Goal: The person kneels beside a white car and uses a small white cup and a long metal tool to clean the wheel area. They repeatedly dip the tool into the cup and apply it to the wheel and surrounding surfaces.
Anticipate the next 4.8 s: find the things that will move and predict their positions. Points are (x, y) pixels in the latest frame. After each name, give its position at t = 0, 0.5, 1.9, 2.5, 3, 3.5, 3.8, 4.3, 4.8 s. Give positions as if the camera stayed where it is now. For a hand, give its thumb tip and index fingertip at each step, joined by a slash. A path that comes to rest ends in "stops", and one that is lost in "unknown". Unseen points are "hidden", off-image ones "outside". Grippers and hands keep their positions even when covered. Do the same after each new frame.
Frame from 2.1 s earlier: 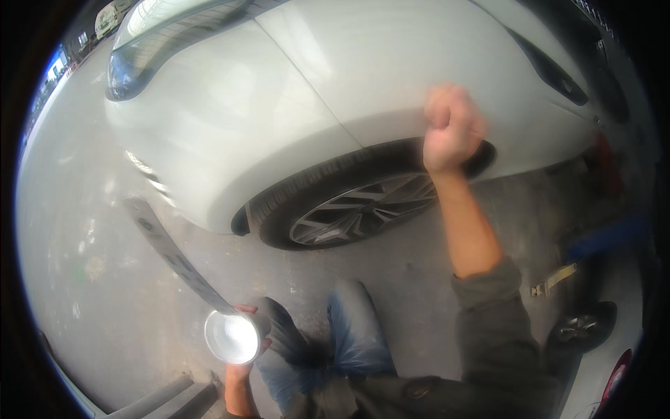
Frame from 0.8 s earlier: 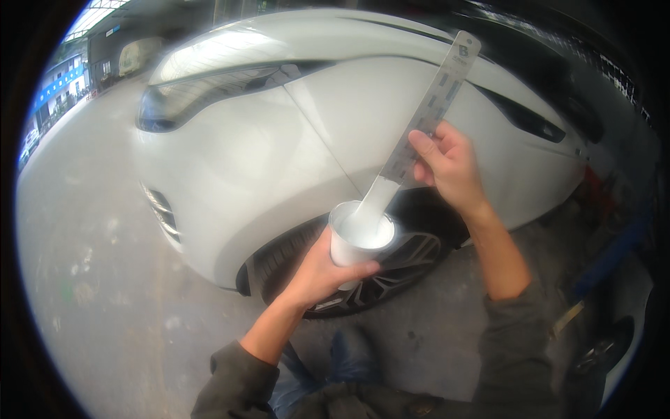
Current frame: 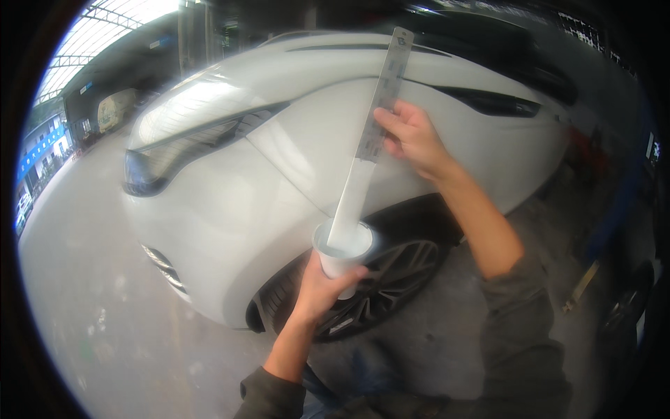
small white paint cup: (343, 249) (336, 252) (338, 243) (334, 241) (344, 253) (342, 255) (339, 255) (347, 259) (342, 279)
long metal mixing ruler: (372, 139) (380, 146) (387, 141) (385, 144) (385, 147) (385, 149) (381, 148) (384, 151) (396, 125)
left hand: (365, 270)/(346, 237) (362, 272)/(343, 242) (364, 264)/(344, 236) (359, 259)/(346, 243) (363, 273)/(343, 246) (362, 272)/(327, 248) (367, 269)/(325, 245) (372, 273)/(330, 248) (366, 295)/(328, 263)
right hand: (377, 110)/(380, 125) (379, 140)/(376, 150) (395, 121)/(395, 134) (396, 118)/(398, 136) (368, 169)/(367, 167) (390, 138)/(398, 158) (389, 118)/(396, 135) (393, 116)/(401, 133) (368, 150)/(366, 152)

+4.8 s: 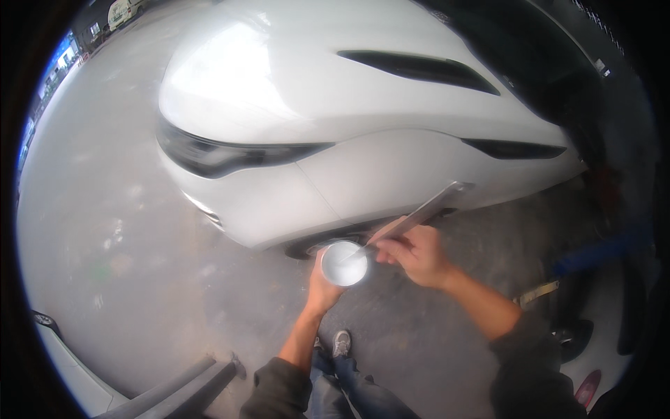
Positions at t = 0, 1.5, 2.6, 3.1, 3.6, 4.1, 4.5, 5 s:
small white paint cup: (344, 263) (63, 272) (79, 96) (95, 76) (116, 43) (148, 17) (175, 4) outside
long metal mixing ruler: (403, 225) hidden (67, 74) (83, 52) (113, 21) (149, 1) outside outside
left hand: (356, 277)/(338, 249) (66, 299)/(67, 266) (81, 95)/(78, 96) (92, 78)/(100, 73) (116, 43)/(119, 41) (150, 17)/(147, 16) (174, 4)/outside outside

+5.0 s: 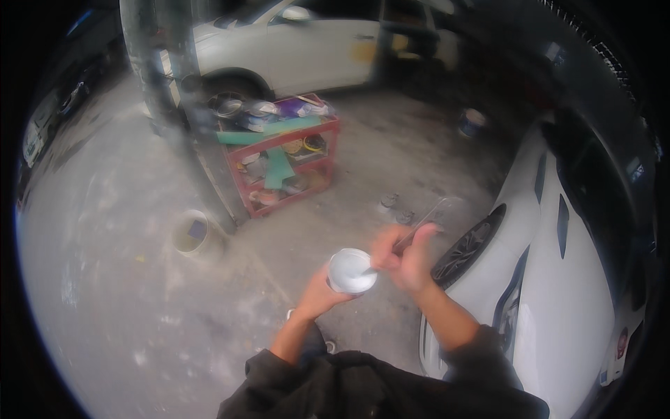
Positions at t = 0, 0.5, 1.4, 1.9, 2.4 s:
small white paint cup: (352, 272) (403, 172) (419, 102) (429, 98) (443, 97)
long metal mixing ruler: (403, 243) (428, 115) (443, 62) (452, 64) (469, 69)
left hand: (361, 297)/(353, 261) (398, 189)/(394, 162) (421, 107)/(417, 100) (433, 103)/(433, 99) (443, 100)/(447, 99)
right hand: (433, 225)/(385, 259) (446, 102)/(427, 116) (451, 59)/(435, 64) (455, 61)/(446, 68) (470, 65)/(461, 69)

